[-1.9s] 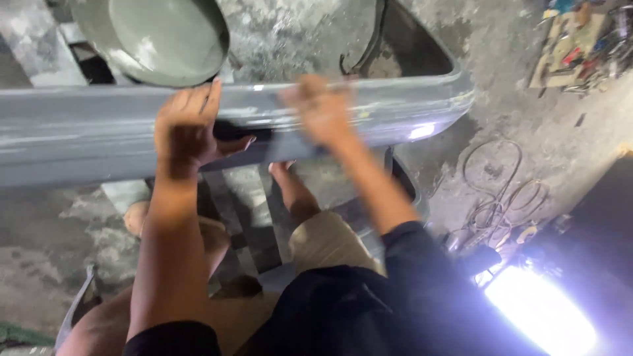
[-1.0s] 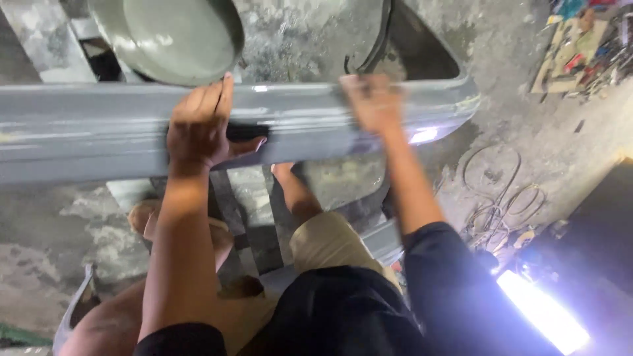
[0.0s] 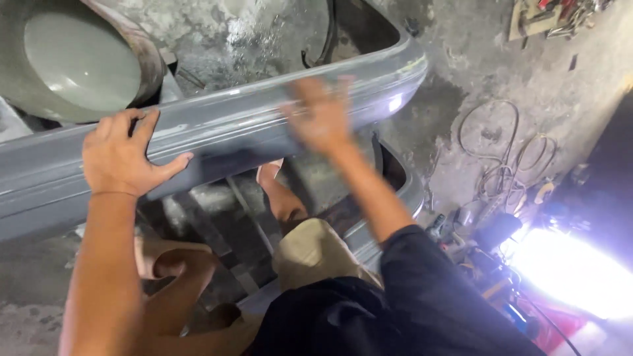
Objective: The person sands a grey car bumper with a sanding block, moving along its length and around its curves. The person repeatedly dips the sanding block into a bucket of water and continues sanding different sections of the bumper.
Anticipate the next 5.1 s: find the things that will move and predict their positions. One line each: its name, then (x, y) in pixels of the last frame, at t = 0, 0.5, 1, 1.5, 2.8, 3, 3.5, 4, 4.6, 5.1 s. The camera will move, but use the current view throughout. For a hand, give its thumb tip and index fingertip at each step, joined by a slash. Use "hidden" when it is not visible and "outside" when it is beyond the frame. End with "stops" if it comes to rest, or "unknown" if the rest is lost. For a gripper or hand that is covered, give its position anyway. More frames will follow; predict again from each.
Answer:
small dark sanding block: (357, 79) (388, 77) (379, 86) (370, 94) (408, 79) (376, 98) (361, 98) (354, 101) (425, 84) (427, 87)
left hand: (192, 156)/(155, 112) (292, 144)/(286, 81) (305, 135)/(283, 79) (305, 133)/(284, 75) (304, 134)/(284, 76) (303, 133)/(284, 76) (305, 132)/(286, 74) (305, 131)/(281, 79) stops
right hand: (287, 107)/(298, 85) (363, 83)/(377, 60) (375, 83)/(406, 66) (335, 103)/(377, 79) (367, 73)/(414, 70) (341, 88)/(381, 78) (321, 99)/(373, 82) (328, 107)/(364, 91) (428, 74)/(431, 70) (418, 82)/(440, 78)

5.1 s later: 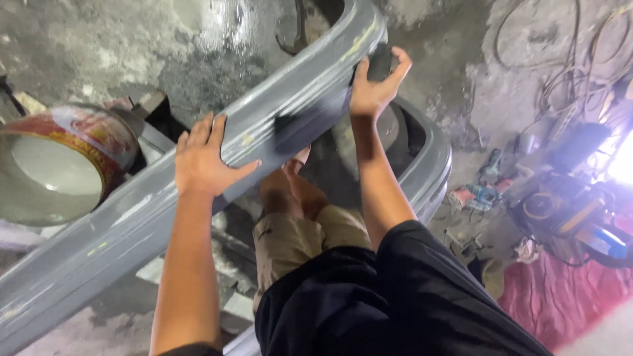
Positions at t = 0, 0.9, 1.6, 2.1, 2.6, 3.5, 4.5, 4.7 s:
small dark sanding block: (379, 64) (394, 53) (351, 85) (353, 84) (352, 23) hidden hidden hidden
left hand: (259, 163)/(221, 117) (259, 165)/(222, 115) (260, 166)/(222, 119) (265, 167)/(223, 114) (320, 121)/(288, 59) (316, 122)/(275, 59) stops
right hand: (367, 61)/(390, 50) (374, 40)/(398, 50) (321, 86)/(350, 69) (323, 99)/(352, 66) (325, 42)/(337, 29) (295, 21)/(333, 16) (290, 8)/(330, 5) outside

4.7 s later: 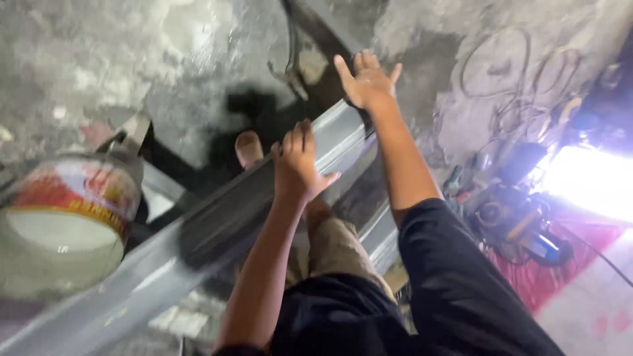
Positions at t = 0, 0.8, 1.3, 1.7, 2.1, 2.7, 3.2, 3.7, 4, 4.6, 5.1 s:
small dark sanding block: hidden (380, 87) (386, 83) (391, 81) (397, 78) (404, 80) (386, 45) (391, 39) (383, 54) (401, 68) (407, 55)
left hand: (337, 179)/(308, 123) (338, 176)/(321, 125) (344, 173)/(320, 126) (379, 152)/(346, 104) (406, 131)/(364, 89) (409, 120)/(364, 81) (412, 119)/(365, 81) (410, 116)/(365, 79) (402, 122)/(361, 84) (406, 119)/(361, 83) (413, 112)/(369, 75)
right hand: (337, 62)/(359, 59) (380, 93)/(382, 78) (368, 116)/(373, 92) (359, 126)/(360, 102) (395, 105)/(385, 79) (413, 84)/(393, 65) (401, 37)/(372, 36) (404, 40)/(377, 38) (378, 52)/(368, 49) (401, 71)/(382, 59) (414, 50)/(390, 51)

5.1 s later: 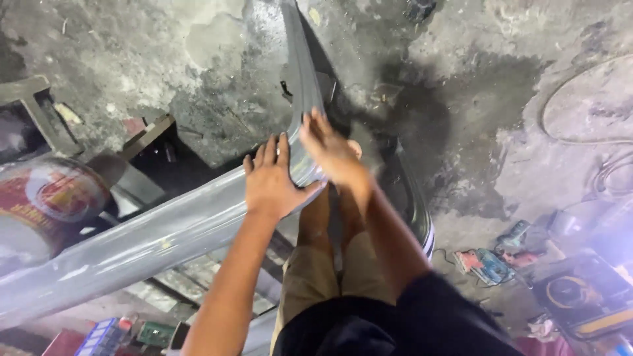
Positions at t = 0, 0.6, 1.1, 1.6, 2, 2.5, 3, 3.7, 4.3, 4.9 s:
small dark sanding block: (310, 127) (300, 57) (304, 39) (308, 53) (304, 32) (298, 28) (298, 20) (291, 13) (310, 118) hidden
left hand: (325, 187)/(285, 137) (328, 141)/(292, 106) (314, 107)/(292, 95) (311, 94)/(298, 85) (308, 59)/(296, 53) (300, 51)/(290, 46) (301, 48)/(293, 44) (301, 56)/(292, 52) (308, 160)/(298, 138) (283, 239)/(250, 196)
right hand: (297, 129)/(305, 117) (289, 66)/(294, 62) (289, 31)/(299, 37) (305, 51)/(320, 50) (291, 22)/(302, 32) (294, 15)/(299, 28) (288, 10)/(296, 20) outside/(295, 15) (286, 110)/(310, 105) (273, 214)/(288, 195)

